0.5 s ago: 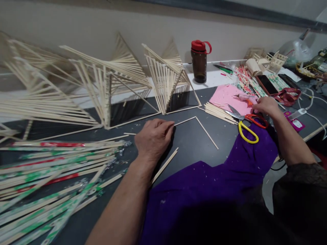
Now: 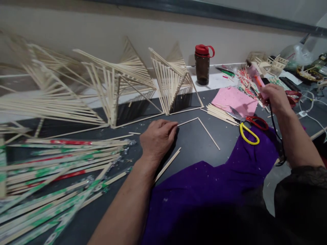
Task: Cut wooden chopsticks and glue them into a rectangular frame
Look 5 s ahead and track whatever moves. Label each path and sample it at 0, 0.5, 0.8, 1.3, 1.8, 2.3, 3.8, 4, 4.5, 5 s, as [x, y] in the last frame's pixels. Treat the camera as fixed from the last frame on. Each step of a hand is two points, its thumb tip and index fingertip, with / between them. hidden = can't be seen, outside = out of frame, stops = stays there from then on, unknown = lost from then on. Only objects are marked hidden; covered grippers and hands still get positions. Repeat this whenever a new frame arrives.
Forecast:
pink hot glue gun: [257, 78] [187, 103] [180, 113] [183, 114] [181, 117] [167, 120] [185, 121] [185, 121] [183, 121] [188, 121]
cut wooden chopstick piece: [182, 123] [171, 129] stops
left hand: [177, 125]/[178, 125] [178, 124]/[178, 119] [179, 122]/[178, 118] [179, 123]/[179, 118] [197, 130]/[198, 127] [176, 119]/[189, 122] [192, 126]/[197, 136] [192, 126]/[197, 136] [190, 126]/[195, 137] [194, 129]/[197, 140]
right hand: [258, 91]/[261, 94] [203, 116]/[203, 114] [195, 126]/[195, 120] [192, 129]/[194, 125] [195, 126]/[191, 114] [196, 134]/[186, 129] [204, 109]/[200, 109] [200, 110]/[199, 112] [200, 112]/[201, 114] [209, 103]/[207, 107]

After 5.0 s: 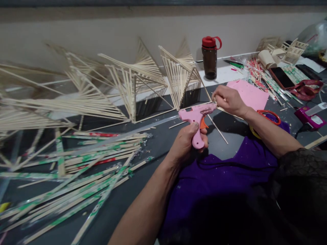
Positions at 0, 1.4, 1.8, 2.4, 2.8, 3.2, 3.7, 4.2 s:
pink hot glue gun: [196, 115] [194, 115] [193, 115] [194, 114] [186, 112] [189, 111] [195, 117] [201, 119]
left hand: [202, 122]/[205, 133] [201, 120]/[204, 130] [200, 120]/[204, 130] [198, 118]/[203, 128] [191, 117]/[199, 126] [193, 119]/[200, 127] [200, 126]/[206, 134] [205, 128]/[209, 139]
right hand: [216, 97]/[214, 101] [213, 109]/[210, 107] [210, 107]/[210, 108] [212, 108]/[212, 111] [228, 80]/[230, 83] outside [226, 88]/[225, 91] [218, 109]/[217, 112]

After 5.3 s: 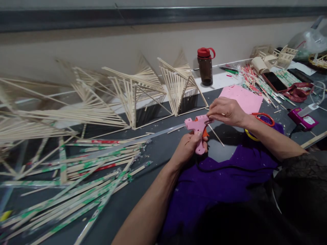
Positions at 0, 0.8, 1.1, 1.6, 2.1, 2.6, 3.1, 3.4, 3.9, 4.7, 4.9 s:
pink hot glue gun: [198, 125] [201, 124] [198, 124] [198, 124] [199, 124] [200, 125] [200, 125] [199, 124] [197, 122] [191, 119] [193, 118]
left hand: [203, 132]/[207, 143] [205, 133]/[209, 146] [202, 133]/[207, 142] [202, 132]/[206, 143] [203, 133]/[206, 144] [203, 135]/[206, 144] [203, 136]/[204, 143] [203, 136]/[202, 143] [203, 135]/[200, 146] [200, 131]/[199, 133] [200, 130]/[199, 130]
right hand: [208, 116]/[208, 118] [222, 100]/[223, 104] [230, 96]/[228, 94] [214, 114]/[213, 118] [215, 115]/[215, 118] [216, 114]/[217, 118] [217, 113]/[217, 117] [216, 119]/[214, 122] [214, 114]/[217, 119] [224, 101]/[225, 103] [228, 96]/[226, 97]

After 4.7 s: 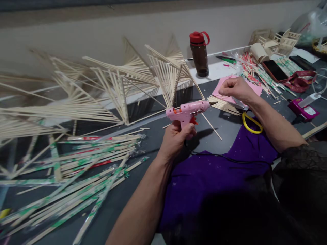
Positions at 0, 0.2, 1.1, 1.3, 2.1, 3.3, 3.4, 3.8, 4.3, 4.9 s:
pink hot glue gun: [185, 112] [186, 112] [195, 117] [193, 116] [188, 113] [203, 114] [203, 114] [208, 117] [199, 111] [204, 112]
left hand: [194, 125]/[194, 127] [195, 124]/[194, 124] [197, 128]/[197, 131] [198, 127]/[196, 130] [194, 123]/[192, 125] [200, 128]/[196, 111] [201, 128]/[196, 111] [207, 130]/[203, 113] [204, 126]/[195, 108] [206, 126]/[197, 110]
right hand: [220, 92]/[222, 94] [225, 87]/[222, 88] [216, 112]/[219, 116] [215, 109]/[217, 113] [194, 107]/[199, 115] [204, 103]/[212, 112] [204, 104]/[211, 113] [212, 107]/[217, 115] [204, 108]/[208, 113] [206, 109]/[212, 111]

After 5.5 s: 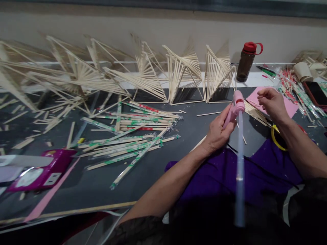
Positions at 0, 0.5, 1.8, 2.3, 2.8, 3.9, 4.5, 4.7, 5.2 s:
pink hot glue gun: [237, 105] [249, 102] [259, 102] [257, 104] [256, 104] [252, 111] [250, 112] stops
cut wooden chopstick piece: [213, 113] [213, 113] [213, 113] [213, 113] [213, 113] [222, 113] stops
left hand: [233, 122]/[233, 104] [238, 122]/[237, 103] [232, 130]/[238, 125] [238, 135]/[243, 132] [230, 122]/[232, 120] [220, 112]/[219, 114] stops
right hand: [256, 102]/[255, 98] [235, 112]/[233, 109] [255, 101]/[248, 113] [255, 105]/[248, 114] [250, 111]/[247, 115] [245, 119]/[246, 123] stops

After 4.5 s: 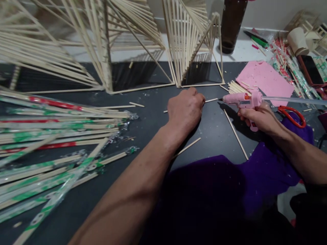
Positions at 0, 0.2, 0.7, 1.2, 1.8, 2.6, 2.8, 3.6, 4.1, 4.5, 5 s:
pink hot glue gun: [246, 99] [246, 99] [245, 99] [255, 93] [262, 91] [265, 91] [272, 87] [268, 91] [279, 87] stops
cut wooden chopstick piece: [236, 134] [236, 134] [236, 134] [238, 137] [237, 135] [229, 132] [235, 123] [230, 118] [229, 116] stops
cut wooden chopstick piece: [205, 101] [206, 101] [205, 101] [190, 98] stops
left hand: [202, 100]/[202, 103] [202, 100]/[201, 103] [202, 100]/[203, 104] [234, 117]/[220, 117] [232, 119]/[224, 119] [228, 116]/[226, 115] [229, 109]/[230, 115] [229, 100]/[226, 98] [233, 97]/[230, 94] stops
right hand: [238, 112]/[240, 115] [238, 112]/[238, 114] [238, 110]/[240, 114] [248, 105]/[247, 113] [253, 104]/[249, 111] [256, 103]/[251, 108] [262, 100]/[254, 105] [260, 103]/[254, 105] [267, 103]/[262, 108] [267, 104]/[267, 116] [267, 104]/[268, 118]

